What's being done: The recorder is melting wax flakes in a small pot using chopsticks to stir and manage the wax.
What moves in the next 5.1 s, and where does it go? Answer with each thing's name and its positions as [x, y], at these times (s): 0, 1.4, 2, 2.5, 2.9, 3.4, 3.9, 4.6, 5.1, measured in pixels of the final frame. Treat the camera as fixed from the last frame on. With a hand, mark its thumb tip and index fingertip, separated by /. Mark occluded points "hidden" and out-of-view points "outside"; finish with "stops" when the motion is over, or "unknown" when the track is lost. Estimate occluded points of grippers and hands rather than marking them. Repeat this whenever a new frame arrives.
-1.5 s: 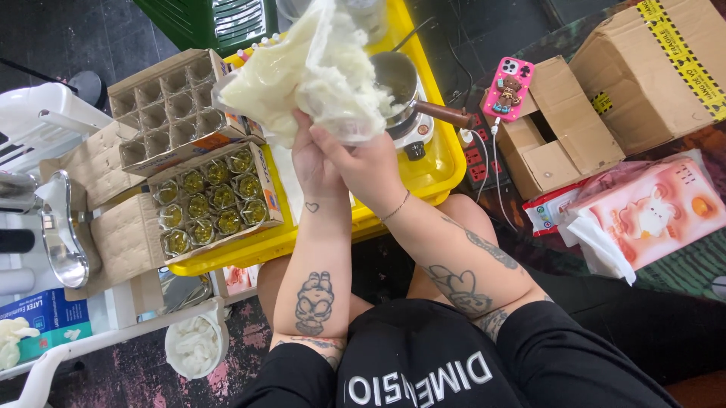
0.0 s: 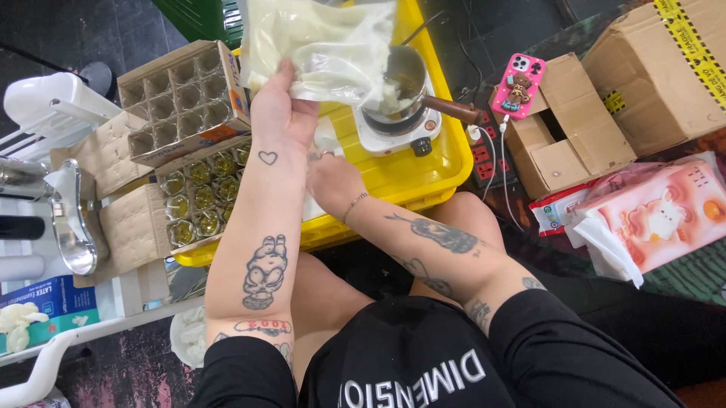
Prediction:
clear plastic bag of white wax flakes: [320, 48] [326, 45] [322, 44] [312, 37] [308, 37] [313, 35] [314, 34] [317, 35] [316, 51]
pair of wooden chopsticks: hidden [317, 152] [330, 143] [336, 142] [333, 172] [359, 176] [356, 151] [439, 217] [379, 138]
left hand: [282, 63]/[287, 54] [284, 50]/[293, 39] [278, 42]/[290, 31] [267, 35]/[276, 20] [260, 28]/[270, 12] [265, 29]/[277, 17] [267, 28]/[276, 17] [276, 44]/[281, 33] [283, 65]/[285, 54]
right hand: [304, 181]/[309, 177] [327, 159]/[326, 149] [342, 162]/[334, 146] [361, 178]/[353, 157] [364, 212]/[354, 216] [360, 219]/[375, 204] [323, 152]/[345, 170] [439, 275]/[442, 241] [341, 186]/[373, 183]

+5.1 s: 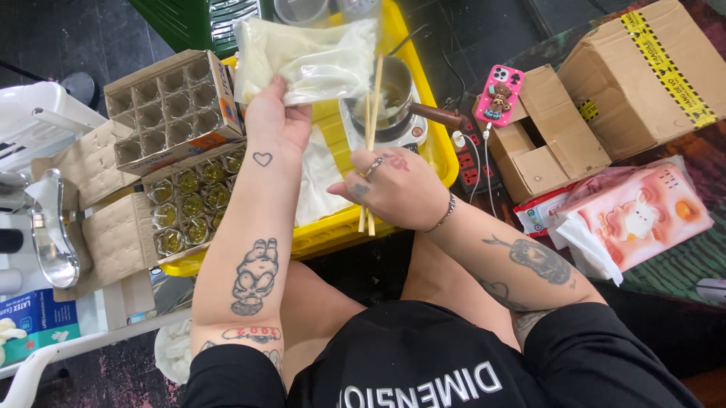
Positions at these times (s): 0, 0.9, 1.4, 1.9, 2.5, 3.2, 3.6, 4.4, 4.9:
clear plastic bag of white wax flakes: [306, 62] [309, 73] [311, 72] [314, 71] [312, 65] [313, 69] [316, 74] [318, 85] [317, 86]
pair of wooden chopsticks: [371, 145] [368, 154] [390, 147] [509, 81] [482, 124] [469, 128] [447, 154] [434, 142] [448, 135]
left hand: [274, 76]/[276, 65] [280, 87]/[280, 74] [280, 85]/[282, 73] [283, 84]/[286, 69] [282, 80]/[288, 64] [287, 83]/[302, 65] [291, 92]/[296, 76] [294, 101]/[298, 87] [289, 99]/[293, 83]
right hand: [334, 193]/[366, 189] [341, 188]/[331, 177] [355, 181]/[349, 163] [581, 58]/[527, 69] [571, 117]/[511, 120] [538, 106]/[501, 99] [471, 141]/[474, 125] [459, 140]/[467, 127] [474, 124]/[482, 101]

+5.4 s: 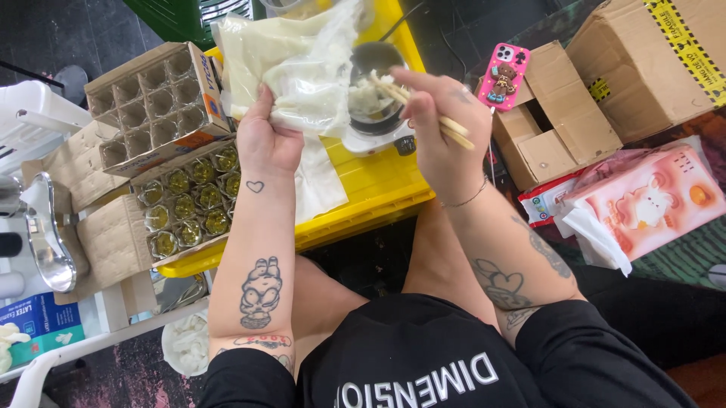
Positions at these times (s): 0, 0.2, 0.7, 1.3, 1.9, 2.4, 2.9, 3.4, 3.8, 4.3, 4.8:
clear plastic bag of white wax flakes: [288, 68] [288, 69] [295, 71] [307, 81] [304, 72] [304, 72] [308, 71] [298, 71] [302, 71] [301, 68] [309, 64]
pair of wooden chopsticks: [422, 111] [418, 105] [446, 89] [403, 129] [409, 125] [449, 119] [416, 121] [444, 117] [413, 117] [460, 102] [429, 116]
left hand: [261, 87]/[265, 71] [261, 87]/[267, 70] [264, 90]/[270, 77] [274, 93]/[282, 79] [272, 84]/[275, 68] [271, 85]/[276, 68] [275, 83]/[281, 64] [266, 81]/[272, 64] [269, 79]/[276, 61] [271, 76]/[274, 58] [275, 71]/[281, 57]
right hand: [430, 90]/[416, 71] [412, 75]/[395, 79] [461, 62]/[429, 78] [370, 158]/[373, 138] [382, 146]/[382, 128] [451, 128]/[429, 110] [387, 131]/[389, 119] [437, 131]/[421, 111] [371, 131]/[371, 114] [481, 98]/[450, 93] [407, 127]/[388, 108]

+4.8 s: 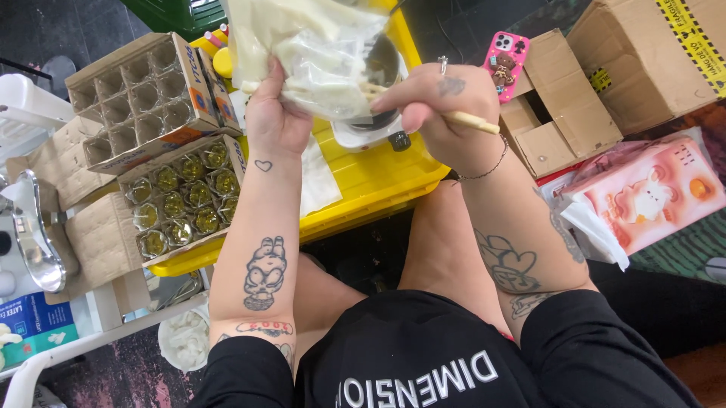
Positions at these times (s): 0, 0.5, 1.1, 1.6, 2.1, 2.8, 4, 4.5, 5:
pair of wooden chopsticks: [429, 109] [454, 100] [422, 106] [412, 107] [419, 99] [455, 97] [425, 126] [444, 106] [409, 130]
right hand: [406, 122]/[386, 101] [433, 105]/[413, 83] [378, 121]/[380, 100] [377, 115]/[377, 100] [378, 110]/[387, 101] [469, 88]/[458, 76] [413, 118]/[408, 104] [437, 98]/[431, 89] [383, 156]/[378, 133]

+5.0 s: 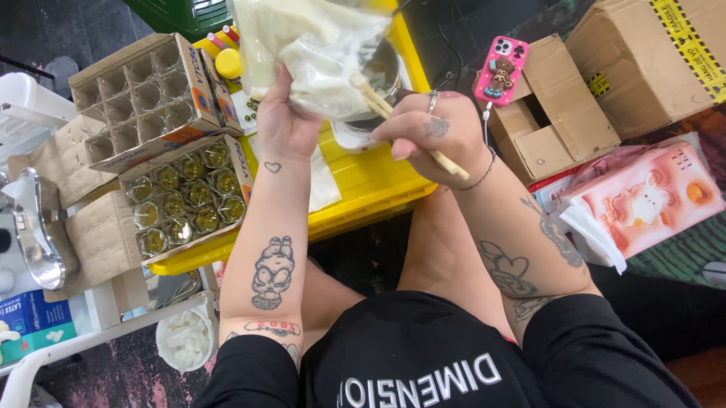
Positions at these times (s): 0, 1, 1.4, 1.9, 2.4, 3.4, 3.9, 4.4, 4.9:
clear plastic bag of white wax flakes: [311, 54] [304, 55] [301, 54] [300, 56] [299, 60] [309, 65] [305, 62] [303, 64] [296, 61]
pair of wooden chopsticks: [412, 129] [434, 132] [418, 135] [425, 125] [424, 108] [453, 82] [431, 101] [415, 100] [440, 104]
right hand: [386, 155]/[380, 132] [413, 141]/[408, 124] [379, 173]/[372, 141] [412, 98]/[400, 95] [412, 82]/[397, 81] [492, 79]/[474, 52] [423, 94]/[421, 86] [396, 88]/[399, 86] [441, 98]/[439, 90]

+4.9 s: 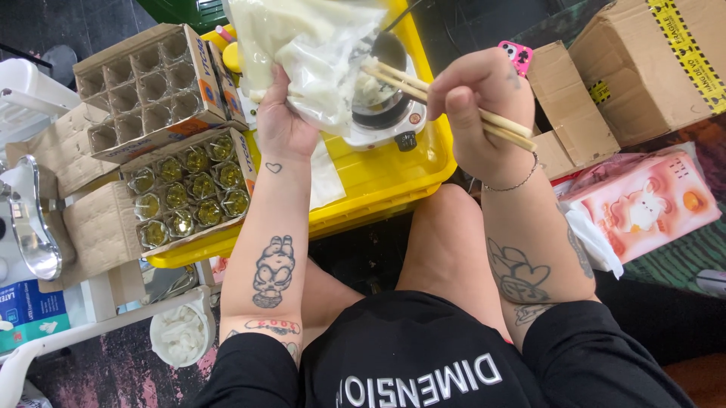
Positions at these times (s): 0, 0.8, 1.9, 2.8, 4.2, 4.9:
clear plastic bag of white wax flakes: [304, 59] [309, 58] [303, 60] [308, 64] [292, 83] [299, 111]
pair of wooden chopsticks: [450, 104] [428, 116] [429, 118] [435, 78] [445, 40] [438, 47]
left hand: [274, 67]/[291, 46] [276, 68]/[293, 49] [274, 71]/[290, 53] [275, 72]/[293, 54] [276, 125]/[280, 104] [272, 146]/[278, 131]
right hand: [452, 99]/[450, 91] [408, 113]/[414, 104] [410, 112]/[420, 97] [433, 42]/[420, 54] [452, 28]/[446, 22] [438, 142]/[460, 131]

